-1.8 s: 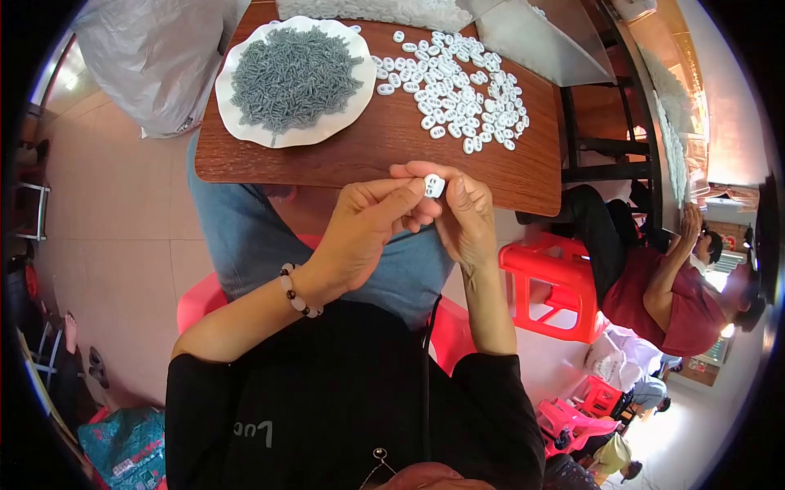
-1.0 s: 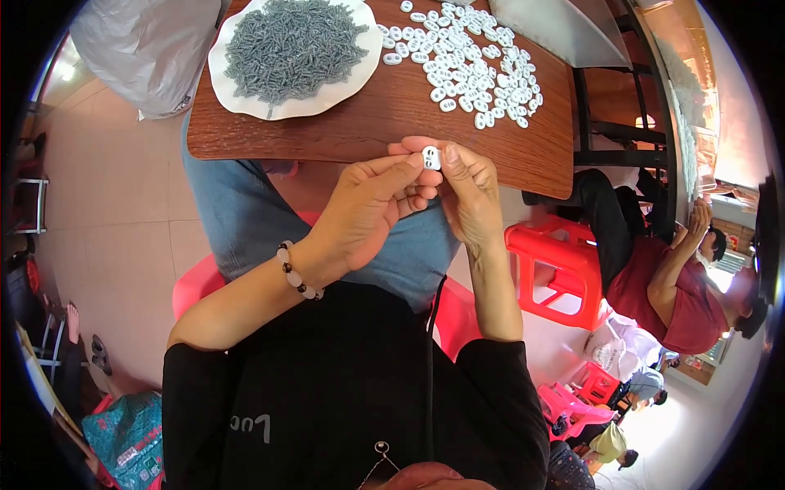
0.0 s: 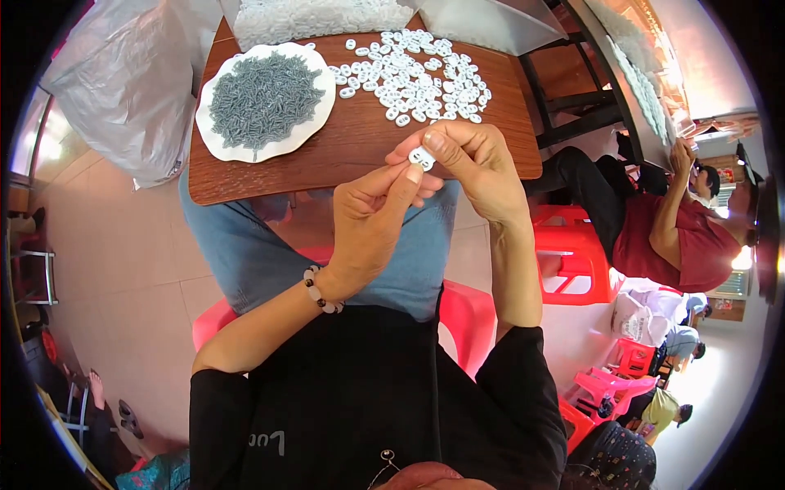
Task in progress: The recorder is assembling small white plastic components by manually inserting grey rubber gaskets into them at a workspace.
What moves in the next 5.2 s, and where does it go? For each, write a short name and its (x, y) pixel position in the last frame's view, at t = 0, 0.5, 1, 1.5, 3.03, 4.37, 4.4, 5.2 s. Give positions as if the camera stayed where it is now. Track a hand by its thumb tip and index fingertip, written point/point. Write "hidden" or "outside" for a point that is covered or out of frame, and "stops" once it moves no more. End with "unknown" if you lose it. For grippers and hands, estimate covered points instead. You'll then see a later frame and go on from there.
white plastic cord lock: (421, 159) (410, 157) (410, 160) (402, 163) (449, 109) (411, 131) (408, 132) (394, 136)
left hand: (415, 173)/(432, 167) (408, 174)/(426, 169) (407, 174)/(424, 170) (400, 175)/(417, 176) (369, 170)/(381, 169) (384, 167)/(393, 157) (386, 164)/(394, 153) (384, 149)/(389, 135)
right hand: (430, 133)/(405, 155) (415, 129)/(394, 155) (413, 137)/(396, 160) (404, 138)/(389, 163) (465, 112)/(458, 115) (431, 130)/(424, 133) (426, 131)/(419, 134) (413, 136)/(405, 139)

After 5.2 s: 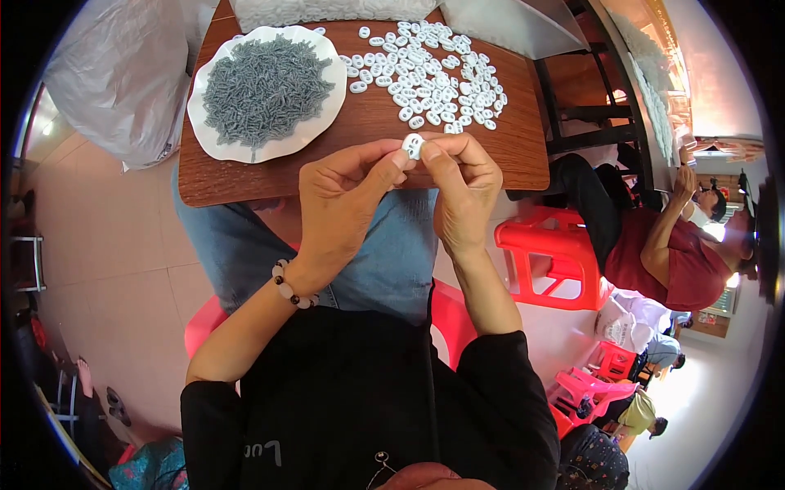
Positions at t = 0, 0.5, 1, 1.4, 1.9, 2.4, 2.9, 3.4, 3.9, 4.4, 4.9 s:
white plastic cord lock: (412, 146) (404, 147) (398, 147) (394, 146) (392, 147) (386, 149) (386, 148) (386, 151) (381, 154) outside hidden
left hand: (402, 161)/(406, 144) (395, 161)/(398, 146) (390, 160)/(393, 147) (387, 161)/(390, 146) (383, 162)/(381, 150) (378, 158)/(379, 146) (377, 158)/(378, 147) (374, 164)/(376, 150) (374, 161)/(375, 153) (352, 155)/(361, 173) (358, 156)/(364, 172)
right hand: (433, 148)/(424, 150) (424, 148)/(412, 146) (415, 148)/(406, 147) (413, 147)/(403, 146) (408, 150)/(402, 148) (401, 154)/(399, 156) (405, 153)/(398, 156) (394, 157)/(393, 164) (388, 161)/(388, 168) outside (439, 9)/(440, 6)

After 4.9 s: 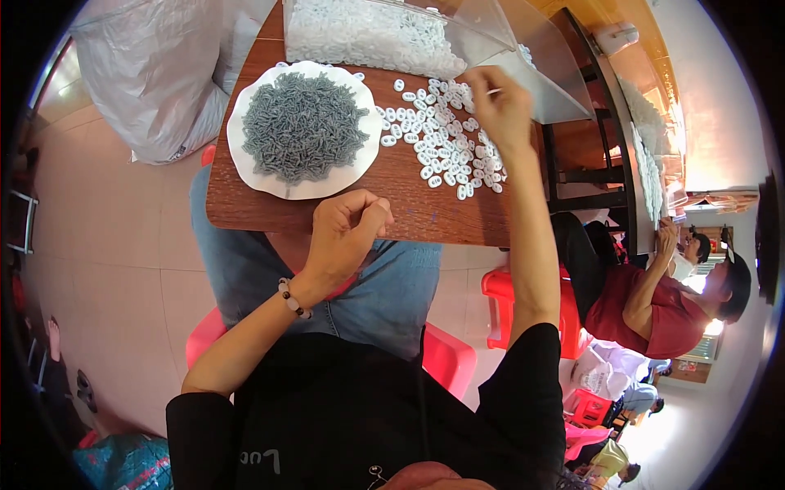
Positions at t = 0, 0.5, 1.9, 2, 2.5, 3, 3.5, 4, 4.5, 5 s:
white oval plastic shell: hidden hidden (403, 208) (404, 208) (407, 211) (402, 206) (384, 189) (377, 186) (376, 188) hidden
left hand: (384, 208)/(387, 223) (385, 206)/(390, 221) (395, 207)/(401, 194) (395, 207)/(401, 194) (389, 201)/(401, 200) (402, 210)/(408, 211) (386, 196)/(388, 182) (377, 192)/(378, 169) (378, 192)/(384, 181) (333, 153)/(340, 137)
right hand: (473, 76)/(474, 73) (436, 101)/(426, 92) (416, 216)/(418, 195) (414, 217)/(417, 195) (407, 223)/(417, 200) (404, 220)/(412, 197) (386, 144)/(383, 129) (357, 126)/(356, 118) (354, 114)/(354, 112) (360, 111)/(356, 115)

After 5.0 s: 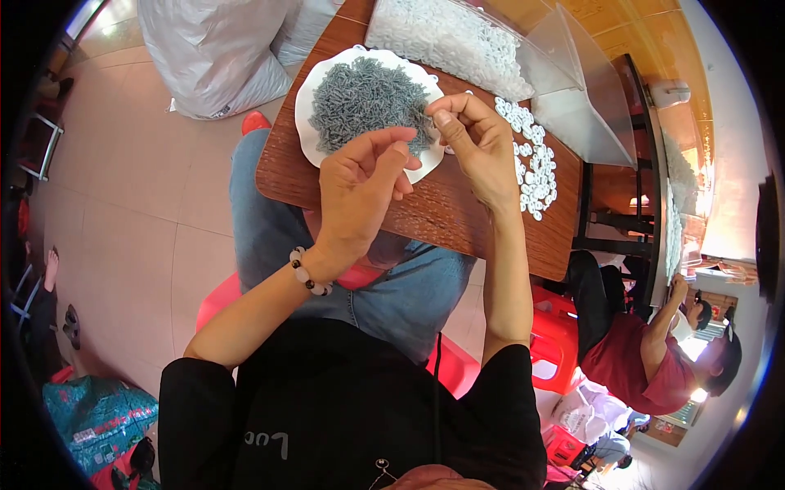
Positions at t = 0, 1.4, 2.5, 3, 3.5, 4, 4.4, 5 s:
white oval plastic shell: hidden hidden hidden hidden hidden (422, 204) (428, 213) (430, 218)
small grey spring-like gasket: (428, 116) hidden hidden hidden hidden hidden (452, 217) (453, 225)
white plastic insert piece: hidden hidden hidden hidden hidden hidden (469, 213) (459, 229)
left hand: (405, 148)/(413, 134) (429, 172)/(427, 171) (440, 205)/(437, 202) (440, 207)/(437, 203) (438, 206)/(436, 206) (440, 208)/(437, 208) (448, 216)/(444, 218) (449, 222)/(445, 223)
right hand: (438, 114)/(431, 116) (517, 143)/(515, 142) (512, 134)/(513, 130) (499, 127)/(507, 129) (500, 123)/(504, 118) (505, 131)/(512, 130) (473, 219)/(471, 209) (465, 233)/(462, 225)

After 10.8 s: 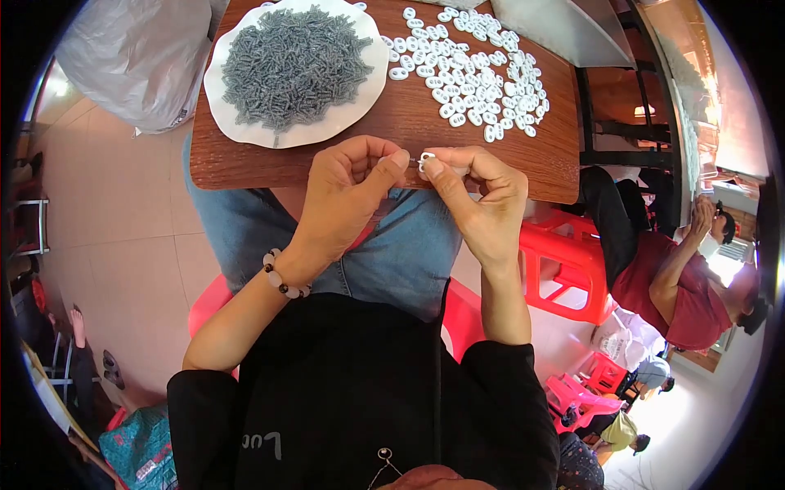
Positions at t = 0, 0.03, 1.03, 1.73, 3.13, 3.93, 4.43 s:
right hand: (434, 166)/(431, 158) (433, 166)/(430, 159) (429, 165)/(428, 160) (426, 167)/(423, 163) (431, 164)/(424, 160) (427, 168)/(420, 169) (421, 171)/(417, 173)

